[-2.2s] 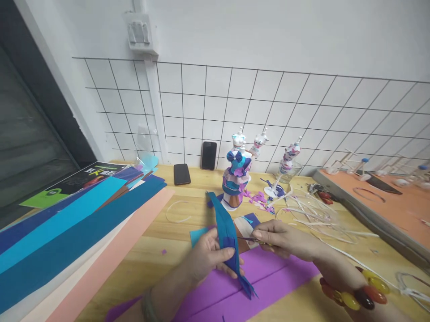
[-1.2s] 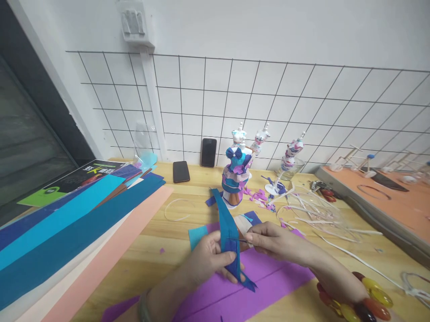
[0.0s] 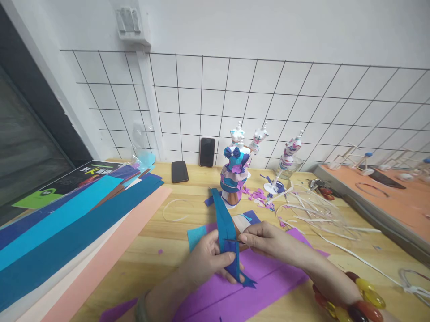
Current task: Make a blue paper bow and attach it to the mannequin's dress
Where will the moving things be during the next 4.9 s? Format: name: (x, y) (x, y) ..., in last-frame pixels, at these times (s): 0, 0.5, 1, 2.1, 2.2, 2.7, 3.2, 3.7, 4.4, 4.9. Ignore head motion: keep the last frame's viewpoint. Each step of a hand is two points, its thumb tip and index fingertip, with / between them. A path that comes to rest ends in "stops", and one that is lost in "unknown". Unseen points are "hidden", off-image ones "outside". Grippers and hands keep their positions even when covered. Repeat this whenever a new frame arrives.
navy and teal layered paper piece: (234, 263) (234, 264) (236, 267) (233, 260) (231, 258) (223, 258) stops
long teal paper strip: (222, 214) (220, 213) (221, 215) (209, 206) (210, 205) (207, 204) stops
yellow and black snips: (242, 240) (244, 242) (243, 244) (243, 222) (241, 222) (239, 226) (242, 229) stops
left hand: (241, 254)/(239, 239) (242, 257)/(241, 238) (245, 262)/(242, 242) (236, 247)/(234, 248) (234, 243)/(232, 243) (227, 233)/(225, 236) (227, 236)/(225, 237) stops
right hand: (240, 236)/(244, 255) (243, 235)/(247, 253) (240, 239)/(256, 254) (241, 224)/(239, 225) (241, 228)/(237, 225) (242, 229)/(236, 226) (252, 178)/(247, 176) (231, 157)/(228, 153) stops

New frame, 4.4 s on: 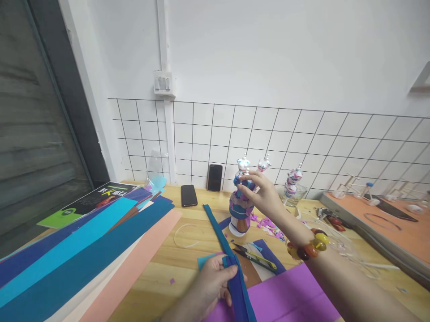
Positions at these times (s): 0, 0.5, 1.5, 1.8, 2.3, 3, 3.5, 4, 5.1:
right hand: (241, 185)/(239, 180) (241, 184)/(239, 180) (242, 186)/(239, 176) (242, 185)/(238, 178) (242, 184)/(238, 179) (243, 185)/(239, 179) (244, 181)/(240, 180) (244, 181)/(241, 180) (254, 179)/(248, 175)

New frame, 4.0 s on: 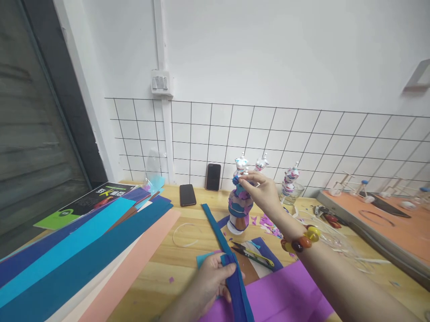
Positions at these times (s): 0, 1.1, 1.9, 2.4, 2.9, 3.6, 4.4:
navy and teal layered paper piece: (236, 288) (236, 288) (240, 292) (246, 295) (248, 293) (239, 286) (243, 287)
long teal paper strip: (215, 228) (216, 227) (230, 227) stops
left hand: (239, 264)/(237, 265) (239, 264)/(236, 265) (239, 257)/(237, 260) (242, 261)/(235, 252) (242, 259)/(240, 266) (238, 255)/(235, 260) (238, 257)/(239, 263)
right hand: (242, 180)/(239, 179) (251, 178)/(245, 174) (257, 266)/(250, 261) (246, 296)/(242, 309) (249, 284)/(256, 311) (244, 293)/(246, 306) (247, 286)/(253, 308)

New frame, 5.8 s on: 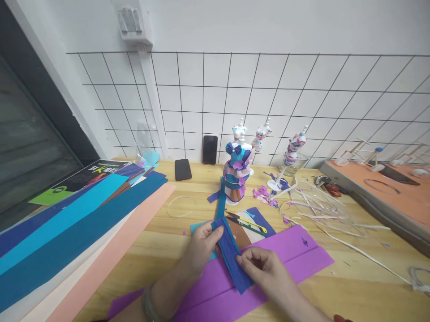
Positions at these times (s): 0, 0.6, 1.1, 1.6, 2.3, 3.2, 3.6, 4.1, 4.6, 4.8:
navy and teal layered paper piece: (232, 255) (229, 252) (229, 253) (229, 252) (231, 248) (231, 245) (234, 245) (243, 253) stops
left hand: (228, 226)/(232, 229) (224, 223)/(229, 226) (224, 223)/(229, 227) (224, 223)/(228, 227) (234, 232)/(234, 237) (229, 228)/(233, 229) (241, 240)/(242, 235) (255, 259)/(255, 243) (254, 261)/(256, 245) (254, 264)/(257, 249)
right hand: (234, 255)/(243, 271) (233, 259)/(238, 270) (233, 260)/(237, 268) (234, 260)/(238, 255) (236, 254)/(237, 272) (233, 256)/(237, 264) (247, 244)/(246, 240) (251, 243)/(250, 240) (250, 244)/(249, 247) (251, 243)/(249, 248)

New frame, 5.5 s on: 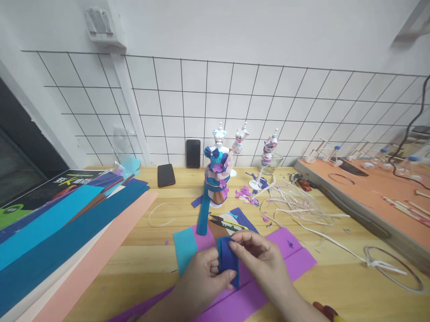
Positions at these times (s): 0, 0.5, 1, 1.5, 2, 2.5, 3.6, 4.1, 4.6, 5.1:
navy and teal layered paper piece: (228, 259) (232, 270) (227, 267) (211, 242) (209, 243) (207, 239) (210, 241) stops
left hand: (237, 275)/(238, 262) (239, 280)/(233, 278) (240, 273)/(238, 267) (220, 243)/(219, 239) (215, 235)/(216, 241) (214, 233)/(214, 234) (221, 245)/(219, 246) (220, 244)/(218, 246) (221, 246)/(221, 248) (221, 248)/(220, 248)
right hand: (231, 242)/(230, 242) (236, 234)/(238, 226) (234, 229)/(234, 222) (216, 255)/(219, 238) (220, 257)/(219, 238) (222, 257)/(219, 236) (225, 265)/(213, 267) (227, 254)/(223, 254) (225, 253)/(221, 250) (225, 254)/(222, 247)

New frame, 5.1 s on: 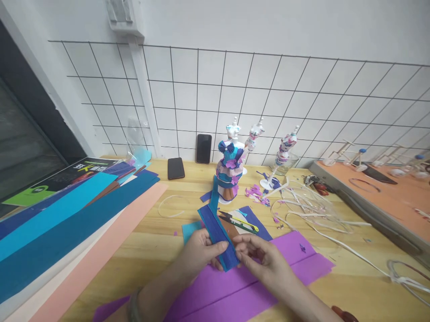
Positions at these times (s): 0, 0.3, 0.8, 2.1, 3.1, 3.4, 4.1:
navy and teal layered paper piece: (218, 237) (219, 238) (226, 245) (227, 245) (221, 236) stops
left hand: (232, 244)/(229, 244) (233, 245)/(231, 244) (240, 256)/(237, 247) (241, 258)/(236, 247) (236, 249)/(230, 240) (233, 247)/(228, 240) (235, 252)/(232, 240)
right hand: (235, 251)/(232, 243) (236, 248)/(233, 241) (236, 243)/(235, 257) (234, 248)/(234, 250) (235, 249)/(232, 239) (238, 260)/(229, 248) (235, 266)/(226, 265)

